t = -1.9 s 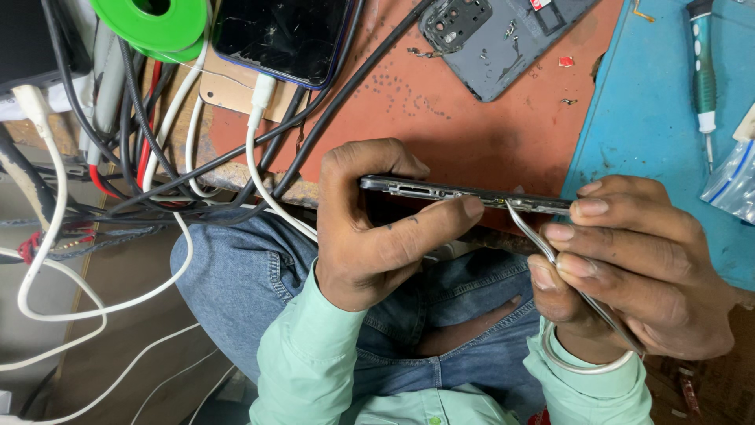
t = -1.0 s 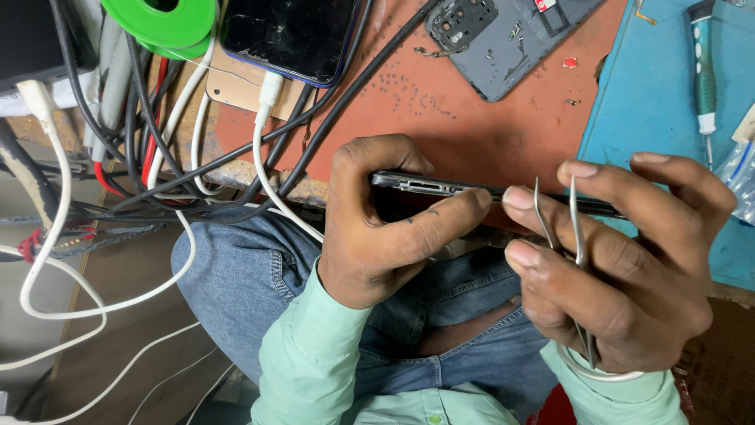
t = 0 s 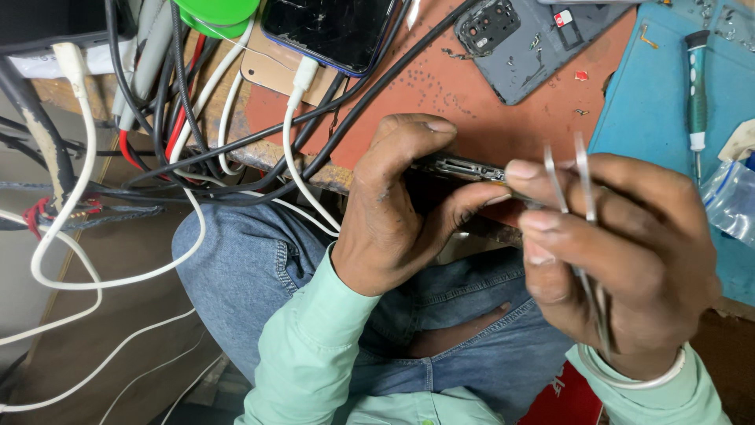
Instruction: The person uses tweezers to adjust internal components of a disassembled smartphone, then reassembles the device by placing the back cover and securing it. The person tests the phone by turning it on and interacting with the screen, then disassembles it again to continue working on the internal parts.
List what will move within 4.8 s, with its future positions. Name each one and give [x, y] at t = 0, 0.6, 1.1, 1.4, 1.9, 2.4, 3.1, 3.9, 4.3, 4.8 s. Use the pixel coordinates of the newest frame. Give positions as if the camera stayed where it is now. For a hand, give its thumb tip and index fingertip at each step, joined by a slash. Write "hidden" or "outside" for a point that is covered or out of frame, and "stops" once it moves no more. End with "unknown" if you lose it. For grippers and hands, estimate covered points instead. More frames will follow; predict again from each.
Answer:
opened Oppo smartphone: [505, 177] [525, 181] [528, 187] [551, 143] [551, 189] [565, 237] [478, 170] [503, 107] stops
curved metal tweezers: [584, 236] [591, 220] [645, 245] [754, 274] [730, 296] outside [709, 249] [718, 216] stops
left hand: [500, 199]/[432, 135] [495, 195]/[433, 138] [503, 200]/[432, 119] [509, 241]/[368, 72] [525, 250]/[521, 217] [528, 283]/[525, 243] [476, 203]/[455, 126] [495, 116]/[481, 29] [493, 116]/[482, 33] [499, 115]/[479, 25]
right hand: [517, 227]/[544, 203] [494, 180]/[560, 161] [549, 203]/[607, 189] [603, 208]/[674, 203] [596, 243]/[653, 230] [630, 219]/[705, 203] [650, 185]/[695, 170] [745, 66]/outside outside outside

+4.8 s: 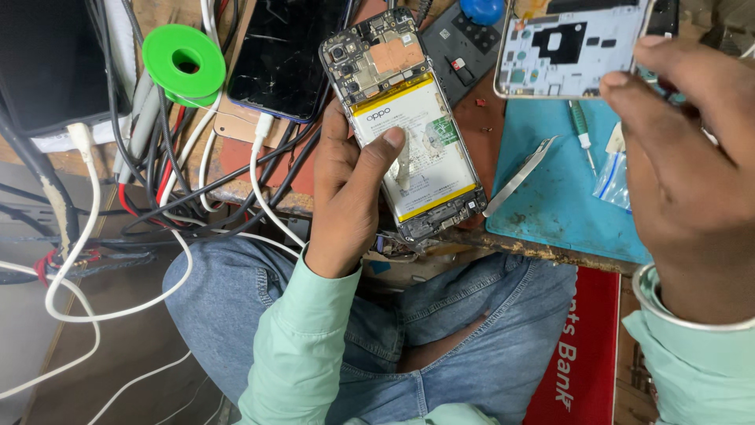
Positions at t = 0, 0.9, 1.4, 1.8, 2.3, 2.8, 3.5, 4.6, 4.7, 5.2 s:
opened Oppo smartphone: [405, 130] [403, 129] [403, 129] [403, 129] [425, 148] [422, 146] [425, 155] [434, 166] stops
gray phone housing frame: [572, 35] [481, 134] [482, 144] [498, 161] [654, 131] [475, 126] [424, 138] [433, 158] stops
small piece of white tape: hidden [537, 167] [537, 180] [533, 221] [525, 163] [516, 96] [450, 105] hidden hidden hidden
left hand: [398, 135]/[375, 78] [423, 164]/[427, 171] [421, 169]/[430, 177] [426, 184]/[429, 193] [413, 178]/[372, 85] [361, 150]/[351, 85] [400, 157]/[366, 88] [404, 148]/[391, 76] stops
right hand: [635, 117]/[624, 95] [565, 288]/[529, 266] [520, 231]/[540, 230] [545, 169]/[525, 176] [628, 157]/[635, 123] [515, 141]/[529, 110] [458, 146]/[463, 105] [439, 172]/[406, 126] stops

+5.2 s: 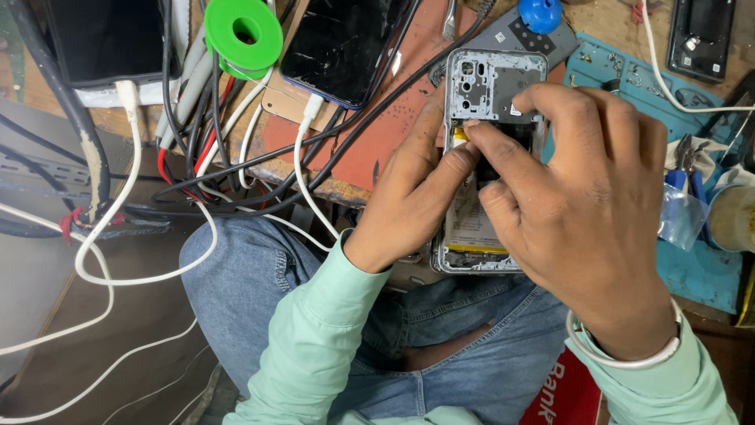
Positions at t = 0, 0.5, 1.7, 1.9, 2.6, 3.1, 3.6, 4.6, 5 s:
opened Oppo smartphone: [484, 171] [481, 176] [481, 172] [483, 172] [476, 137] [474, 136] [467, 130] [461, 115] [532, 101]
gray phone housing frame: [490, 159] [487, 164] [487, 163] [488, 164] [477, 127] [474, 126] [465, 117] [453, 104] [530, 91]
small piece of white tape: hidden hidden hidden hidden [509, 88] [507, 89] [501, 70] [483, 51] hidden
left hand: [469, 148]/[459, 72] [470, 155]/[450, 81] [472, 155]/[460, 76] [467, 160]/[454, 85] [422, 135]/[417, 63] [422, 130]/[426, 66] [401, 106]/[425, 76] [389, 110]/[407, 77] [462, 117]/[479, 78]
right hand: [497, 177]/[478, 129] [499, 174]/[480, 137] [504, 180]/[478, 139] [507, 174]/[480, 139] [464, 226]/[596, 135] [462, 225]/[596, 143] [542, 197]/[531, 169] [498, 214]/[508, 176] [655, 169]/[645, 120]

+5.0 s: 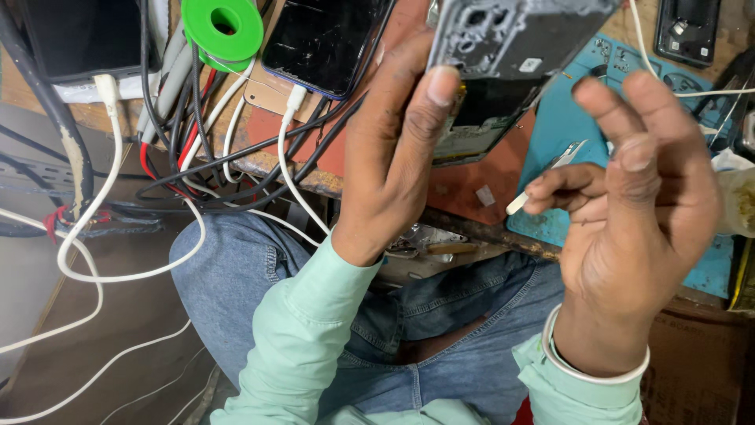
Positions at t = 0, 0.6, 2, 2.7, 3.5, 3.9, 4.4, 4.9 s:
opened Oppo smartphone: [501, 77] [564, 116] [513, 168] [515, 165] [523, 162] [527, 163] [521, 156] [521, 154]
gray phone housing frame: [505, 71] [573, 112] [511, 179] [514, 178] [530, 179] [530, 180] [522, 166] [520, 165]
left hand: [437, 99]/[455, 60] [502, 139]/[513, 100] [467, 194]/[466, 157] [495, 193]/[490, 154] [514, 185]/[512, 159] [518, 185]/[513, 159] [512, 179]/[504, 149] [505, 179]/[501, 147]
right hand: [631, 146]/[623, 98] [642, 157]/[607, 126] [523, 187]/[556, 154] [526, 187]/[545, 161] [538, 188]/[550, 161] [544, 189]/[553, 166] [529, 172]/[546, 174] [526, 170]/[543, 171]

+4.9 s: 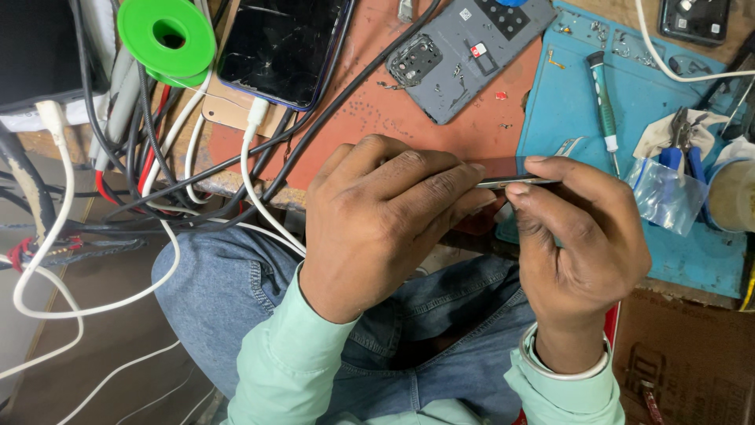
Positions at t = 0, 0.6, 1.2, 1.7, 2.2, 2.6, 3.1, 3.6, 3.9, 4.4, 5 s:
opened Oppo smartphone: [495, 172] [496, 180] [541, 170] [464, 214] [454, 197] [453, 205] [452, 202] [453, 199] [455, 201] [456, 195] [458, 192]
gray phone housing frame: [495, 184] [496, 189] [546, 163] [464, 223] [454, 204] [451, 212] [452, 208] [457, 206] [455, 207] [456, 201] [458, 196]
small piece of white tape: hidden hidden [588, 225] [461, 224] [445, 204] [445, 215] [442, 212] [444, 210] [440, 211] [469, 238] [465, 271]
left hand: [477, 202]/[470, 169] [472, 213]/[468, 171] [473, 207]/[460, 167] [431, 239]/[425, 198] [416, 223]/[406, 181] [416, 224]/[406, 189] [413, 221]/[405, 187] [412, 214]/[404, 181] [414, 216]/[403, 182] [417, 211]/[405, 178] [422, 209]/[405, 176]
right hand: [505, 186]/[522, 189] [509, 188]/[538, 185] [531, 237]/[545, 215] [465, 227]/[479, 196] [461, 216]/[469, 187] [462, 225]/[479, 212] [447, 213]/[474, 208] [446, 230]/[487, 204] [446, 218]/[465, 210] [474, 265]/[495, 249] [470, 293]/[482, 275]

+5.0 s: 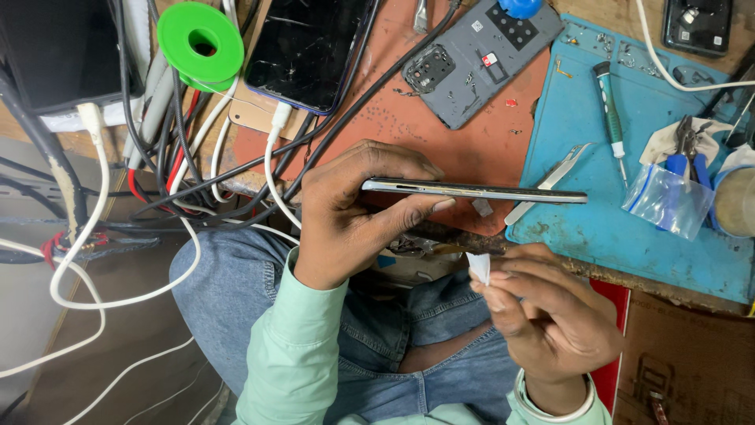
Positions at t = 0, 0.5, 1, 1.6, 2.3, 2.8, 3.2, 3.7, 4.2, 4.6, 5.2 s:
opened Oppo smartphone: [474, 190] [475, 196] [466, 199] [477, 190] [460, 186] [464, 188] [459, 187] [463, 187] [465, 188] [497, 190] [543, 208]
gray phone housing frame: [474, 194] [475, 199] [466, 202] [477, 196] [456, 190] [464, 190] [457, 189] [461, 189] [465, 190] [489, 247] [553, 213]
left hand: [440, 207]/[424, 175] [439, 209]/[422, 177] [439, 216]/[431, 184] [437, 207]/[428, 182] [426, 206]/[419, 179] [423, 202]/[419, 174] [425, 204]/[420, 177] [424, 201]/[419, 175] [425, 207]/[418, 180] [444, 247]/[385, 94] [457, 269]/[500, 171]
right hand: [485, 288]/[496, 271] [493, 231]/[516, 194] [470, 209]/[485, 181] [513, 203]/[522, 176] [469, 205]/[468, 184] [473, 207]/[450, 182] [469, 202]/[463, 179] [479, 199]/[454, 176] [485, 206]/[493, 171] [529, 224]/[537, 223] [547, 249]/[521, 213]

